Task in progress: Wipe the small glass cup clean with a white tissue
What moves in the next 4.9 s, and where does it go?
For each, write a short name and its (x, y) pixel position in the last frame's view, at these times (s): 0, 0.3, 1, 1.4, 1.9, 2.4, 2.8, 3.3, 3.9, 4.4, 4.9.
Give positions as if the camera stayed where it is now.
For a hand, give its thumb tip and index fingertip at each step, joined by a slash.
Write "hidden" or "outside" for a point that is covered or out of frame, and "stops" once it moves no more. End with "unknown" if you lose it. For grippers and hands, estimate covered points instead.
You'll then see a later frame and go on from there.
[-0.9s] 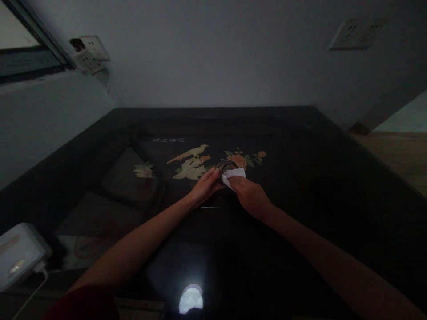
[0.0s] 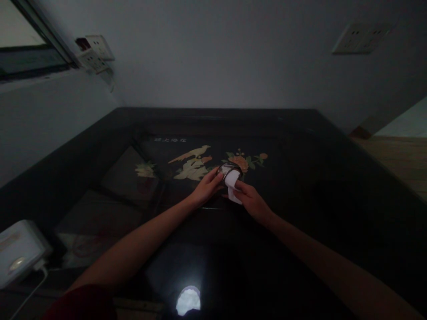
white tissue: (233, 184) (234, 179) (237, 180) (234, 182) (235, 175) (232, 180) (234, 176) (238, 177) (233, 181) (236, 176) (236, 179)
right hand: (231, 191)/(219, 179) (238, 190)/(223, 183) (241, 190)/(224, 184) (232, 191)/(219, 183) (239, 187)/(225, 183) (234, 193)/(219, 180) (237, 188)/(223, 182) (240, 187)/(227, 182) (232, 190)/(220, 184) (241, 187)/(227, 183) (233, 186)/(223, 176)

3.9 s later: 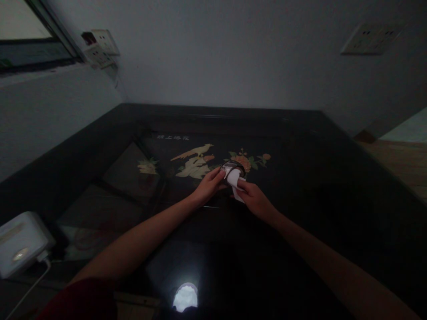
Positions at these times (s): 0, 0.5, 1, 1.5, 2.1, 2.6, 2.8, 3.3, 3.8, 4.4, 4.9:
white tissue: (236, 181) (239, 176) (239, 179) (239, 176) (236, 178) (238, 174) (238, 172) (238, 178) (235, 176) (239, 177) (235, 178)
right hand: (235, 190)/(222, 183) (243, 188)/(229, 183) (236, 186)/(226, 175) (240, 187)/(227, 182) (238, 190)/(223, 182) (241, 187)/(229, 181) (242, 186)/(231, 181) (234, 189)/(230, 183) (230, 192)/(225, 184) (236, 189)/(229, 180) (226, 196)/(223, 182)

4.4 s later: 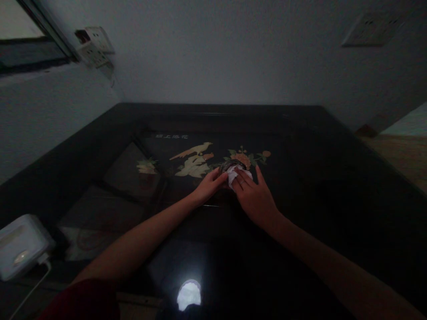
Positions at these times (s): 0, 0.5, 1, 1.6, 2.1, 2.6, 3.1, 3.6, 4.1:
white tissue: (238, 175) (235, 176) (238, 178) (238, 186) (237, 180) (237, 176) (238, 178) (236, 182) (239, 178)
right hand: (236, 187)/(229, 179) (226, 195)/(223, 181) (236, 189)/(228, 181) (240, 193)/(230, 188) (240, 195)/(228, 190) (236, 192)/(226, 184) (239, 192)/(230, 183) (239, 196)/(228, 194) (238, 189)/(229, 184)

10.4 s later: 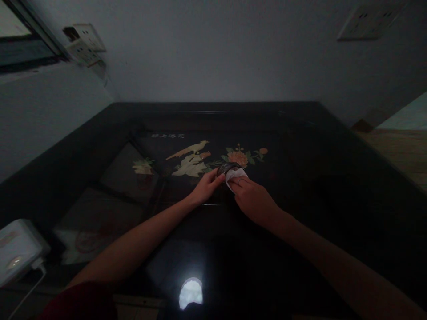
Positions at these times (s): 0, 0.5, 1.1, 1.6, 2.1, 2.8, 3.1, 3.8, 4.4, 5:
right hand: (235, 190)/(225, 186) (240, 184)/(229, 185) (234, 189)/(224, 184) (233, 191)/(224, 186) (235, 187)/(226, 175) (233, 188)/(227, 182) (235, 186)/(226, 175) (236, 188)/(224, 184) (237, 184)/(225, 175) (238, 187)/(223, 182)

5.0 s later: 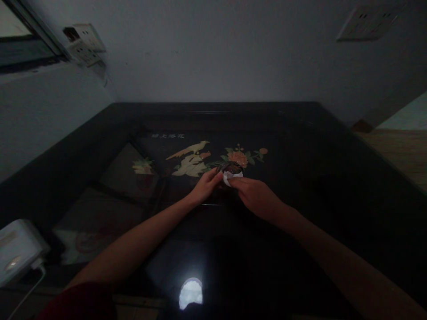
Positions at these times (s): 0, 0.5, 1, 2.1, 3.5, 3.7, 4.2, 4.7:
right hand: (238, 187)/(223, 182) (239, 185)/(228, 175) (236, 188)/(221, 184) (234, 188)/(222, 184) (235, 191)/(226, 188) (236, 190)/(226, 190) (237, 183)/(230, 176) (235, 189)/(226, 188)

